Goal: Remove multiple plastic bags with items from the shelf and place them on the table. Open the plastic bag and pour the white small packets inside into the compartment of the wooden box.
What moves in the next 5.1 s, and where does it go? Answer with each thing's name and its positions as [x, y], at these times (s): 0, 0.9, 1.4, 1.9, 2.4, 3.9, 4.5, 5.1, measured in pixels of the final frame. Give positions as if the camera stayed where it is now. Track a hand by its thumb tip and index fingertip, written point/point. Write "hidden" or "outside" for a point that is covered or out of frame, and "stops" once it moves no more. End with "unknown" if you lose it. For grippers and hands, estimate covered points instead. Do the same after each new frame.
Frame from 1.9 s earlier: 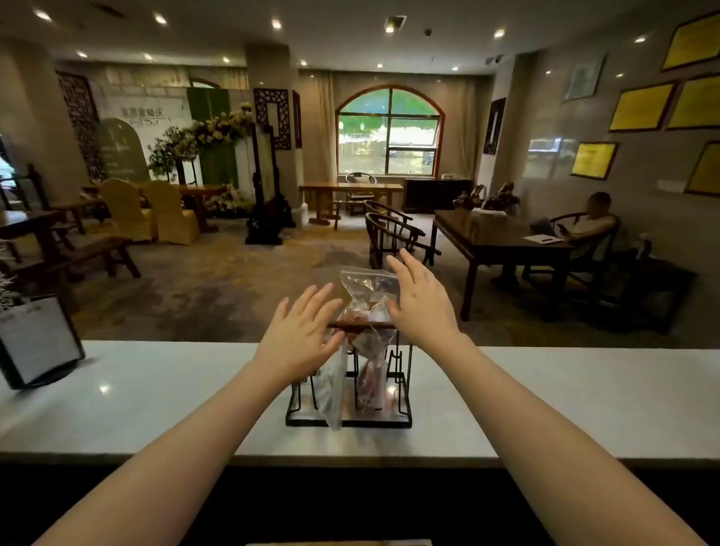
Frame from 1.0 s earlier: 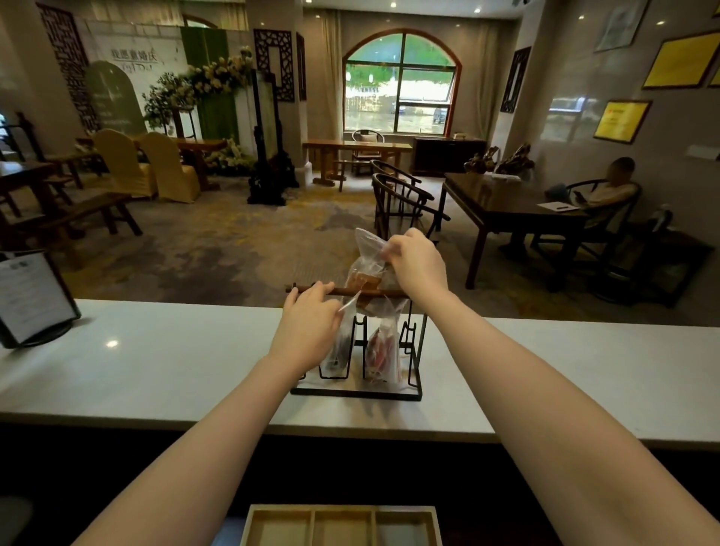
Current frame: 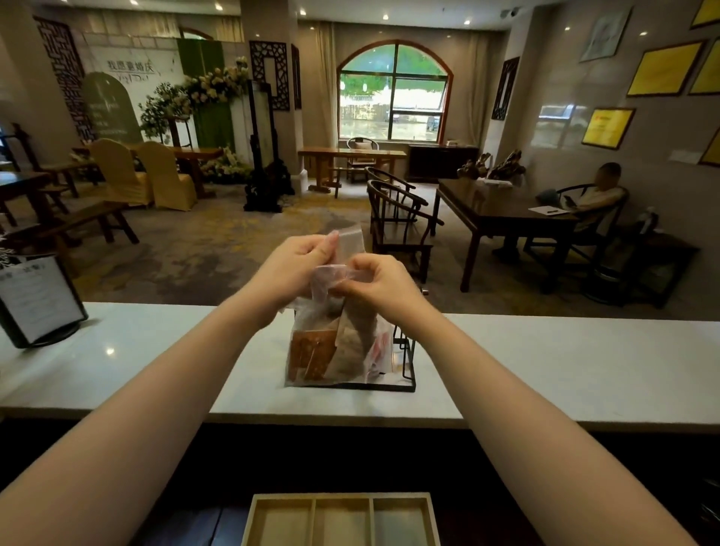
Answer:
clear zip bag for white packets: [347, 250] hidden hidden hidden hidden outside outside outside
clear zip bag for red packets: [380, 351] [376, 341] [377, 313] [350, 403] outside outside outside outside
clear zip bag for brown packets: [332, 329] [306, 376] [308, 375] [287, 414] hidden outside stops
bunch of red packets: [377, 355] [372, 356] [377, 333] [354, 428] outside outside outside outside
bunch of brown packets: [328, 347] [301, 384] [304, 382] hidden hidden outside outside outside
left hand: [344, 229]/[343, 263] [301, 341]/[307, 347] [305, 332]/[318, 327] [315, 318]/[317, 349] [307, 506]/outside outside outside outside
right hand: [329, 284]/[335, 284] [371, 324]/[394, 312] [386, 261]/[377, 282] [375, 317]/[355, 321] [333, 495]/[332, 528] outside outside outside

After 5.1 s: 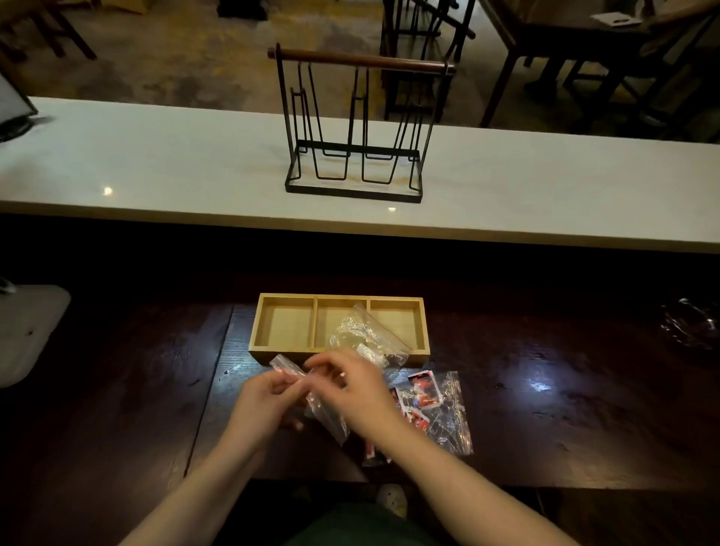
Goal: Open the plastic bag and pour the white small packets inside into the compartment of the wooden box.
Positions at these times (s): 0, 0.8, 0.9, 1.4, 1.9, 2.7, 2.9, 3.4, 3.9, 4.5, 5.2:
clear zip bag for white packets: [318, 405] [303, 411] [309, 420] [313, 408] [313, 396] [300, 359] [334, 380] [318, 391] [333, 336] [353, 303] [380, 293]
clear zip bag for brown packets: [366, 340] [336, 390] [369, 392] stops
bunch of white packets: hidden hidden hidden hidden hidden hidden [330, 386] [329, 364] [328, 341] [348, 301] [396, 318]
bunch of brown packets: [340, 381] [334, 390] hidden hidden hidden hidden [363, 397] stops
left hand: [308, 382]/[313, 387] [303, 374]/[298, 396] [309, 375]/[310, 389] [314, 360]/[311, 383] [316, 363]/[322, 378] [316, 357]/[325, 376] [295, 369]/[300, 391] [319, 336]/[322, 357] [301, 342]/[326, 357] [301, 280]/[303, 294] [352, 257]/[344, 264]
right hand: [307, 375]/[307, 357] [333, 372]/[331, 359] [293, 391]/[289, 369] [318, 385]/[306, 367] [319, 364]/[313, 359] [322, 353]/[321, 354] [374, 327]/[370, 329] [312, 372]/[314, 323] [332, 292]/[335, 296] [411, 289]/[409, 290] [422, 300]/[419, 296]

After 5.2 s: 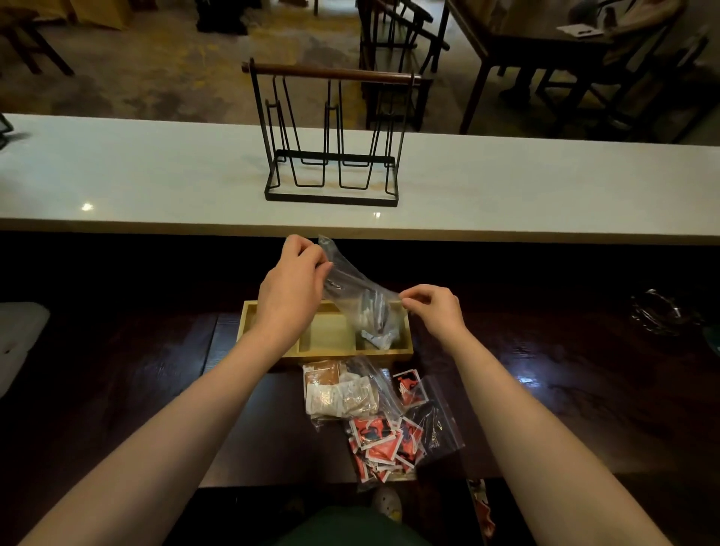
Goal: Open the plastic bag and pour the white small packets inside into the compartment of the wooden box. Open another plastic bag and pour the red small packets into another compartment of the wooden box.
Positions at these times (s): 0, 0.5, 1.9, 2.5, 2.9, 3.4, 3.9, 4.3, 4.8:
clear zip bag for white packets: [358, 293] [375, 290] [439, 304] [441, 336] stops
clear zip bag for red packets: [403, 437] [403, 437] [403, 437] [400, 436] [380, 431] [351, 443] [349, 448] [347, 437] [337, 447]
bunch of white packets: [377, 319] [391, 323] [375, 333] stops
bunch of red packets: [385, 447] [385, 447] [385, 447] [387, 445] [369, 444] [350, 456] [350, 459] [352, 451] [337, 437]
left hand: [329, 259]/[322, 267] [346, 242]/[339, 250] [324, 373]/[331, 357] [319, 415]/[342, 387] [351, 398]/[355, 397] [349, 398]/[333, 412] [329, 409]/[328, 421] [317, 409]/[309, 418] [331, 404]/[327, 414]
right hand: [402, 300]/[399, 296] [402, 295]/[397, 292] [471, 336]/[470, 337] [436, 400]/[443, 405] [389, 415]/[385, 412] [331, 425]/[333, 412] [328, 420]/[330, 419] [375, 385]/[375, 391] [324, 427]/[324, 383]

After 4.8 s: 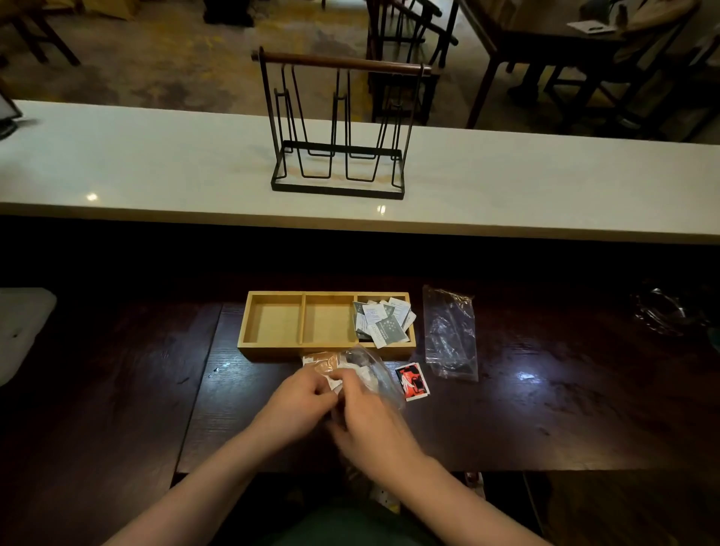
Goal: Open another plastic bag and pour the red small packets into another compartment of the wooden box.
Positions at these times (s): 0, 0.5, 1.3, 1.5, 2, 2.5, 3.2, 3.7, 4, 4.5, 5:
clear zip bag for red packets: [341, 433] [328, 405] [279, 296] [281, 291] [294, 280] [301, 279] [300, 265] [417, 281] [454, 324] [448, 331] [448, 331]
clear zip bag for brown packets: [354, 369] [354, 369] [354, 369] [354, 369] [354, 369] [354, 369] [354, 369] [354, 369] [353, 374] [347, 384] [338, 377]
bunch of red packets: [340, 425] [325, 408] [272, 298] [285, 298] [308, 300] [327, 317] stops
bunch of brown packets: [338, 367] [338, 367] [338, 367] [338, 367] [338, 367] [338, 367] [338, 367] [338, 367] [336, 370] [331, 376] [333, 389]
left hand: [334, 394]/[331, 403] [302, 377]/[324, 398] [224, 267]/[222, 291] [230, 253]/[227, 278] [260, 242]/[248, 266] [274, 233]/[261, 254] [276, 231]/[262, 247] [327, 345]/[326, 343] [381, 379]/[389, 358] [371, 382]/[367, 374] [326, 379]/[327, 380]
right hand: [327, 416]/[327, 372] [315, 340]/[310, 339] [335, 284]/[333, 282] [334, 289]/[331, 286] [344, 290]/[339, 287] [348, 287]/[342, 285] [351, 287]/[346, 284] [464, 304]/[461, 302] [488, 339]/[485, 328] [448, 343]/[446, 340] [340, 367]/[335, 370]

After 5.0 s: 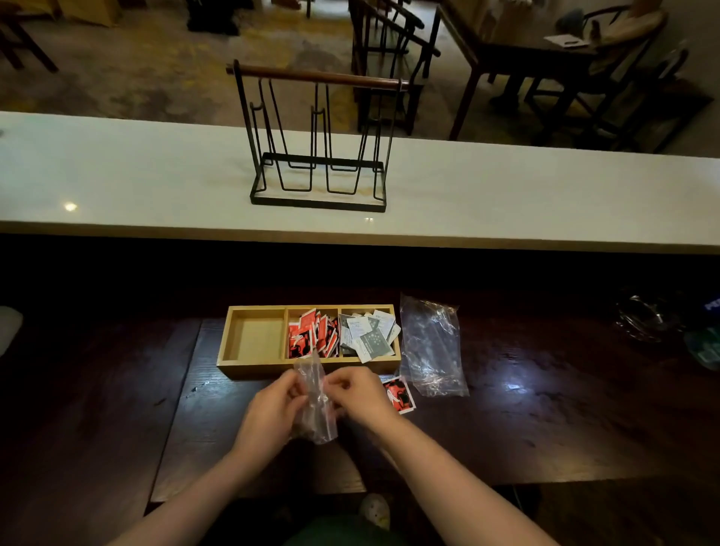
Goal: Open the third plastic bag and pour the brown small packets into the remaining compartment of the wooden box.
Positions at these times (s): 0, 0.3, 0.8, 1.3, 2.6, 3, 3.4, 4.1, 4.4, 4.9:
clear zip bag for brown packets: [314, 403] [298, 411] [300, 416] [308, 416] [305, 418] [306, 404] [299, 416] [251, 345] [210, 321] [209, 293]
bunch of brown packets: [308, 417] hidden hidden hidden [306, 432] [301, 412] [297, 422] [248, 354] [199, 321] [232, 306]
left hand: [307, 398]/[308, 399] [290, 383]/[298, 396] [296, 385]/[298, 400] [294, 378]/[305, 394] [303, 383]/[300, 398] [282, 378]/[274, 394] [287, 374]/[286, 386] [212, 348]/[242, 356] [143, 305]/[152, 330] [138, 246]/[134, 279]
right hand: [322, 386]/[317, 388] [293, 403]/[288, 395] [295, 403]/[291, 405] [301, 395]/[297, 389] [314, 385]/[307, 389] [354, 375]/[344, 373] [293, 408]/[286, 368] [243, 290]/[242, 288] [263, 287]/[258, 284] [266, 302]/[258, 297]

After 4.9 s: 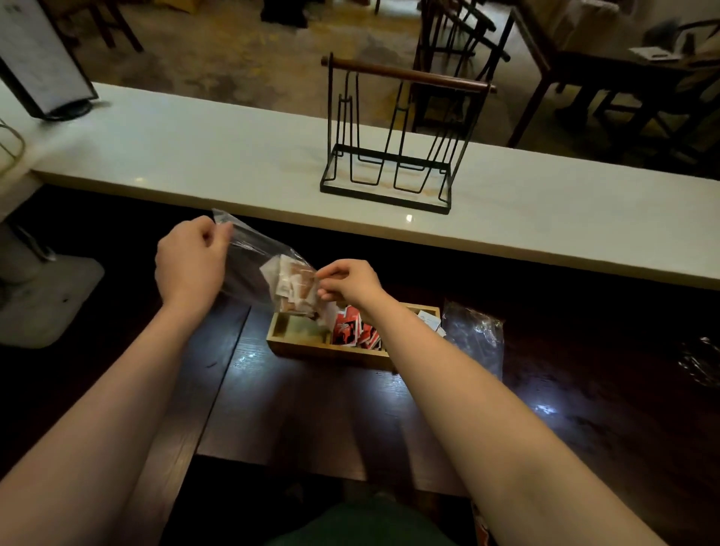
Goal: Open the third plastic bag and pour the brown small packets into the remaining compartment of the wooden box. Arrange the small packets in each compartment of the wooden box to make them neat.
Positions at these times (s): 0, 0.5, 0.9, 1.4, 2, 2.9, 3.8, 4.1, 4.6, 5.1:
clear zip bag for brown packets: [276, 270] [271, 261] [274, 241] [298, 260] [457, 306] [507, 349] stops
bunch of brown packets: [292, 286] [304, 309] [310, 317] [310, 317] [310, 317] [310, 317] [300, 305] [301, 304] [308, 301] [310, 304]
single red and black packet: [438, 403] [438, 403] [438, 403] [438, 403] [438, 403] [436, 385] [409, 345] [398, 311] [391, 326] [387, 313]
left hand: [226, 218]/[218, 247] [229, 191]/[218, 226] [248, 182]/[234, 212] [255, 221]/[248, 231] [332, 317]/[328, 317] [341, 388]/[344, 379] [306, 327]/[321, 314] [324, 336]/[326, 322] [315, 317]/[315, 293] [316, 318]/[309, 313]
right hand: [324, 287]/[317, 281] [316, 278]/[308, 272] [324, 272]/[316, 263] [365, 283]/[359, 273] [509, 326]/[509, 327] [420, 432]/[431, 407] [406, 354]/[403, 349] [403, 325]/[393, 309] [397, 340]/[384, 329] [395, 324]/[381, 314]

